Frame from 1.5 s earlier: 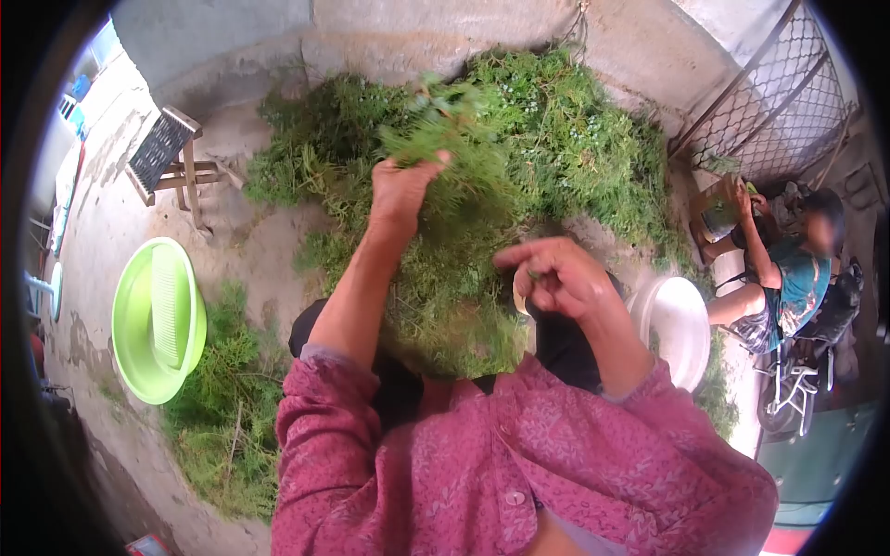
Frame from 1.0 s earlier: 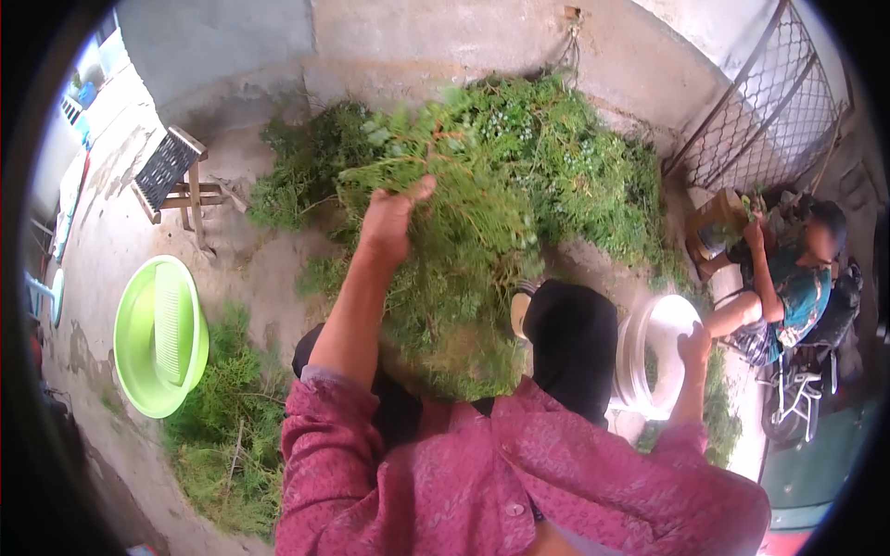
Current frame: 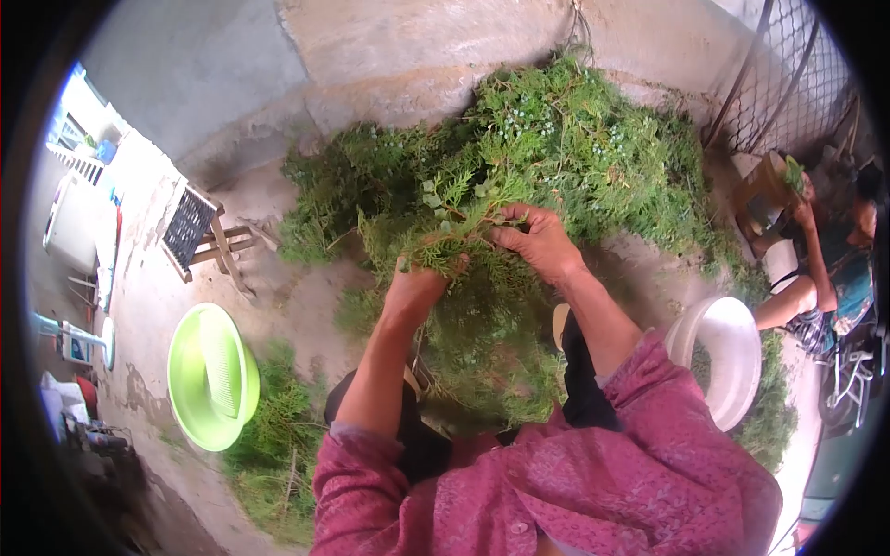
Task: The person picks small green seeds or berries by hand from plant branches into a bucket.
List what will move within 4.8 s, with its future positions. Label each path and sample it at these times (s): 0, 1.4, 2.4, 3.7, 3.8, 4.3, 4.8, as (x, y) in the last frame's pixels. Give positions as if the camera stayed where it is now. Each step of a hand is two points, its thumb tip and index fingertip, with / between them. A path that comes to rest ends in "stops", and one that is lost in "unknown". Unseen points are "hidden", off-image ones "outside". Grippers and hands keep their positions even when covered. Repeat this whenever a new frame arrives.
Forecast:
green cypress branch with seed cones: (456, 229) (444, 232) (456, 258) (468, 257) (468, 257) (433, 238) (434, 239)
left hand: (471, 255)/(457, 241) (437, 247)/(440, 238) (467, 268)/(465, 253) (469, 260)/(470, 258) (470, 256)/(473, 256) (434, 240)/(435, 240) (428, 241)/(428, 239)
right hand: (491, 234)/(492, 220) (545, 191)/(504, 209) (469, 266)/(462, 257) (477, 250)/(480, 250) (477, 250)/(483, 250) (513, 250)/(501, 244) (479, 258)/(477, 259)

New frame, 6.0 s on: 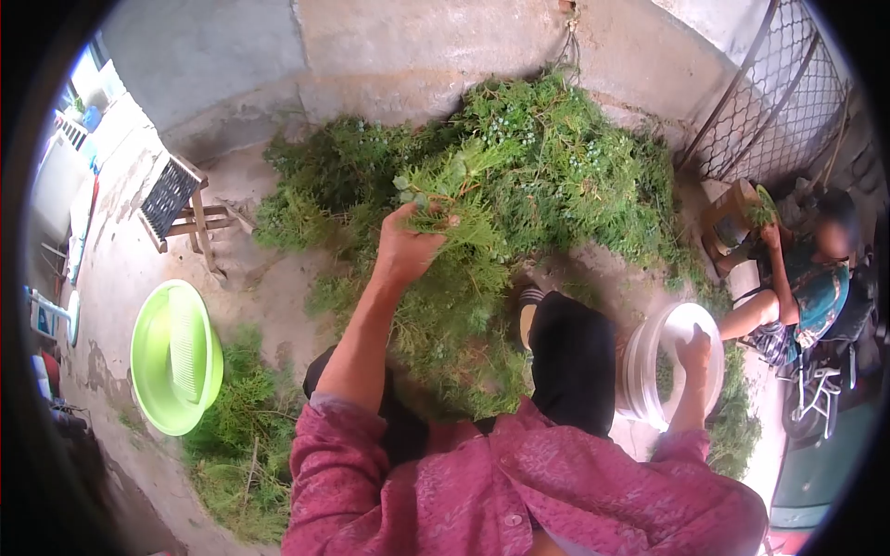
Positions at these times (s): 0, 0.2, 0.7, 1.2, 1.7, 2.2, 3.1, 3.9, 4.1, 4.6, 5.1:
green cypress branch with seed cones: (453, 206) (455, 204) (449, 226) (453, 223) (463, 239) (466, 249) (459, 248) (447, 232) (449, 230) (446, 238) (456, 257)
left hand: (453, 222)/(444, 213) (448, 227)/(439, 221) (441, 235)/(439, 225) (449, 236)/(445, 224) (455, 254)/(451, 243) (456, 271)/(460, 259) (461, 263)/(459, 255) (451, 242)/(446, 242) (453, 244)/(449, 240) (445, 253)/(440, 251) (463, 270)/(458, 265)
right hand: (683, 339)/(699, 322) (639, 273)/(642, 263) (477, 199)/(470, 177) (481, 209)/(486, 195) (509, 190)/(513, 193) (486, 225)/(482, 236) (476, 225)/(473, 219) (494, 203)/(489, 202) (481, 222)/(480, 208) (528, 183)/(520, 182) (474, 249)/(470, 248)

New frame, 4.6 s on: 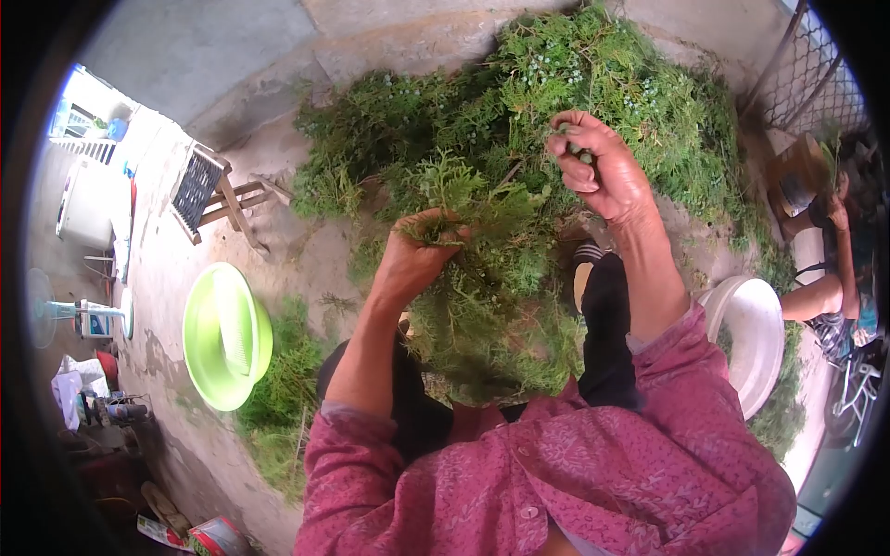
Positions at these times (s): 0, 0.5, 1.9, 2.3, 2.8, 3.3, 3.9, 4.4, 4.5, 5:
green cypress branch with seed cones: (466, 211) (478, 236) (479, 273) (478, 268) (470, 251) (477, 250) (485, 242) (502, 218) (504, 220) (460, 263)
left hand: (466, 231)/(461, 228) (488, 252)/(482, 244) (485, 287)/(490, 290) (487, 277)/(491, 277) (450, 249)/(448, 238) (456, 245)/(457, 241) (489, 260)/(487, 254) (479, 220)/(480, 221) (482, 220)/(485, 223) (414, 231)/(426, 240)
right hand: (563, 138)/(554, 137) (498, 228)/(496, 223) (496, 243)/(480, 249) (486, 247)/(482, 248) (518, 173)/(515, 169) (493, 208)/(479, 198) (506, 205)/(505, 194) (763, 299)/(767, 289) (740, 330)/(758, 321) (720, 305)/(725, 290)

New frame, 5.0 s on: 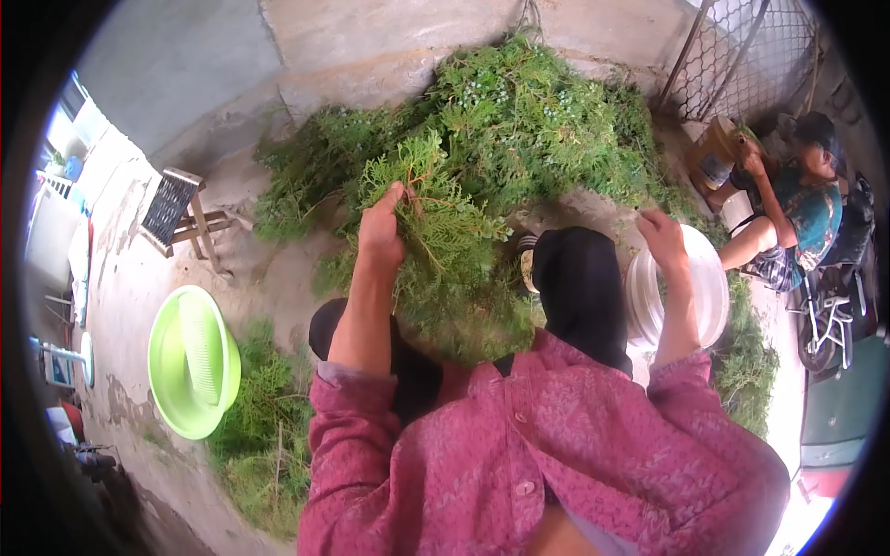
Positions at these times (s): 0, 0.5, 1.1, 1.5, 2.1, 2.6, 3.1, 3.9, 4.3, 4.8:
green cypress branch with seed cones: (431, 208) (424, 243) (511, 294) (521, 321) (526, 315) (522, 308) (526, 317) (545, 323) stops
left hand: (396, 186)/(405, 192) (374, 253)/(393, 261) (456, 304)/(452, 287) (506, 310)/(487, 271) (515, 296)/(517, 289) (511, 288)/(516, 290) (517, 294)/(522, 302) (537, 305)/(539, 322) (540, 306)/(541, 319) (531, 302)/(529, 317)
right hand: (641, 221)/(644, 214) (529, 238)/(520, 223) (562, 274)/(553, 259) (546, 288)/(532, 273) (534, 297)/(522, 274) (529, 284)/(517, 260) (560, 243)/(552, 249) (556, 273)/(534, 272) (551, 275)/(542, 275) (534, 269)/(530, 268)

